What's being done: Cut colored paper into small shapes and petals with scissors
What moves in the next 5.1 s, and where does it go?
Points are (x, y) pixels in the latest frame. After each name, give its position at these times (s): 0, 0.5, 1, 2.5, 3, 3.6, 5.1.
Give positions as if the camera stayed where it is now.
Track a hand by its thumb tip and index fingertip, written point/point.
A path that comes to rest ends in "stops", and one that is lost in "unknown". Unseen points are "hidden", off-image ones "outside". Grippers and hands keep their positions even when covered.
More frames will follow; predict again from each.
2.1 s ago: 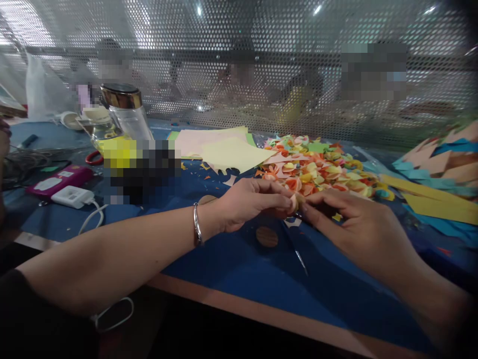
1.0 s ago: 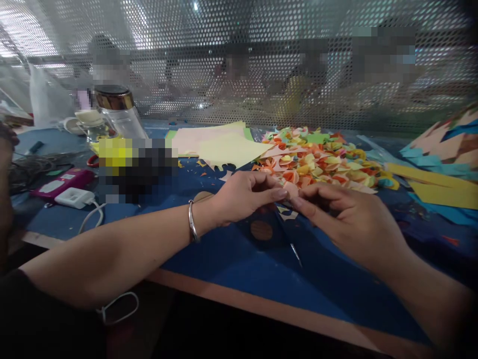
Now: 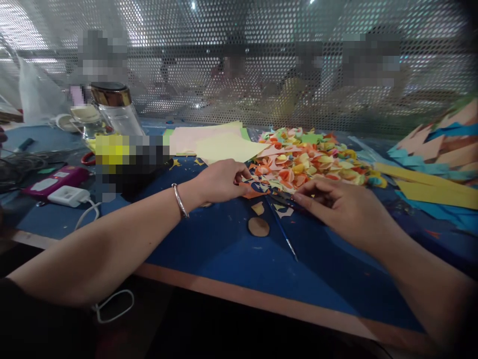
dark-handled snip scissors: (293, 199) (297, 202) (300, 196) hidden (291, 188) stops
orange paper piece: (252, 192) (251, 187) (259, 177) (268, 188) (268, 188) (269, 189) (272, 195)
left hand: (250, 192)/(248, 184) (250, 197)/(252, 193) (262, 178)/(257, 166) (278, 182)/(266, 181) (278, 184)/(266, 182) (277, 184)/(266, 182) (287, 189)/(271, 189)
right hand: (294, 197)/(298, 202) (289, 207)/(299, 211) (296, 187)/(301, 201) unknown

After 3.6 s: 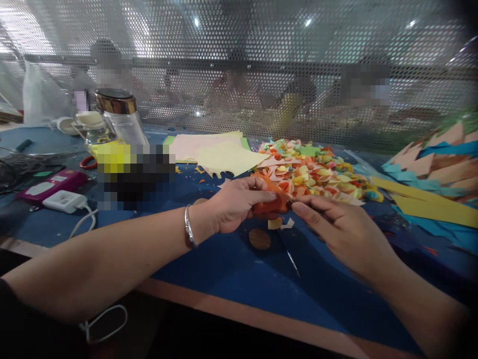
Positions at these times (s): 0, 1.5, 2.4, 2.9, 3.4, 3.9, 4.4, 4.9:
orange paper piece: (271, 200) (274, 207) (275, 212) (276, 216) (277, 218) (278, 219) stops
left hand: (279, 196)/(268, 193) (289, 201)/(273, 201) (293, 207)/(274, 206) (298, 210)/(275, 209) (302, 214)/(279, 211) (305, 218)/(281, 214) (306, 223)/(280, 216) (306, 225)/(282, 218)
right hand: (292, 206)/(284, 209) (293, 207)/(288, 217) (292, 209)/(289, 219) stops

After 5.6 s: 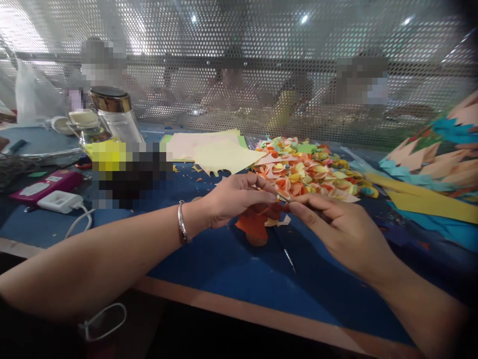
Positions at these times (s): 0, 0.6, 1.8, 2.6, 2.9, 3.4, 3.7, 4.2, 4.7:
dark-handled snip scissors: (287, 199) (284, 201) (286, 198) (315, 190) (308, 196) (289, 202) (291, 200) (290, 199) (287, 200)
orange paper piece: (256, 223) (253, 250) (273, 232) (295, 202) (287, 206) (276, 218) (275, 214) (275, 210) (279, 216)
left hand: (282, 199)/(274, 195) (259, 239)/(257, 230) (261, 229)/(257, 224) (280, 207)/(280, 213) (286, 201)/(276, 188) (284, 209)/(283, 192) (283, 200)/(277, 189) (287, 200)/(276, 192) (289, 208)/(275, 195)
right hand: (289, 205)/(284, 213) (283, 209)/(284, 212) (283, 205)/(284, 211) (294, 205)/(301, 203) (288, 209)/(294, 208) (277, 217)/(280, 215) (283, 206)/(281, 214) (287, 205)/(287, 219) (285, 204)/(285, 218)

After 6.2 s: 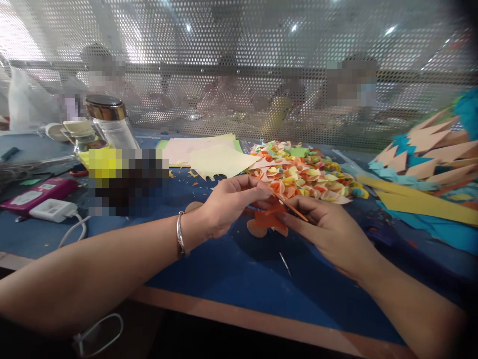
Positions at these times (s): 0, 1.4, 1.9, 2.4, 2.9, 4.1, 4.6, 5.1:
orange paper piece: (273, 214) (267, 202) (264, 195) (264, 189) (265, 192) stops
left hand: (273, 192)/(265, 196) (264, 180)/(255, 186) (263, 179)/(255, 185) (261, 181)/(253, 186) (267, 184)/(258, 189) (271, 189)/(261, 194) stops

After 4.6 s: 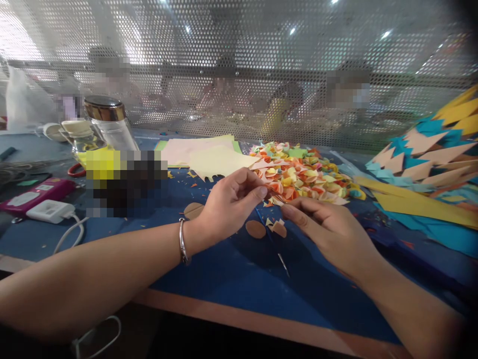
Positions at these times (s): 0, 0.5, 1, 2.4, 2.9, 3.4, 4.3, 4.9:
orange paper piece: (267, 193) (267, 192) (268, 193) (269, 202) (271, 202) (272, 203) (270, 209) (270, 211)
left hand: (270, 189)/(261, 193) (270, 187)/(259, 192) (269, 186)/(259, 190) (275, 193)/(264, 196) (278, 193)/(265, 197) (280, 193)/(265, 197) (281, 196)/(268, 201) (285, 197)/(268, 204)

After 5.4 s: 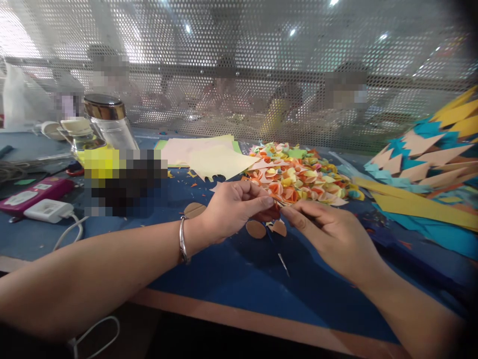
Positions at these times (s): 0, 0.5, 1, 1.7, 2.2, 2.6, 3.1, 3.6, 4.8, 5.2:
dark-handled snip scissors: (282, 203) (282, 204) (280, 204) (280, 205) (280, 205) (280, 205) (292, 205) (292, 203) (285, 218) (285, 218)
orange paper piece: (270, 211) (270, 213) (268, 215) (271, 220) (269, 222) (266, 222) (236, 215) (246, 226) (251, 223) (262, 213)
left hand: (290, 200)/(269, 205) (293, 203)/(270, 206) (292, 205)/(269, 206) (275, 203)/(267, 207) (279, 205)/(267, 210) (278, 203)/(266, 207) (247, 193)/(244, 192) (257, 219)/(262, 220) (275, 205)/(269, 208) (285, 212)/(278, 216)
right hand: (281, 211)/(284, 228) (282, 212)/(283, 228) (281, 211)/(282, 228) (280, 212)/(284, 232) (281, 214)/(289, 234) (281, 211)/(294, 234) (289, 204)/(299, 227) (288, 201)/(298, 223) (292, 210)/(280, 198) (294, 212)/(285, 207)

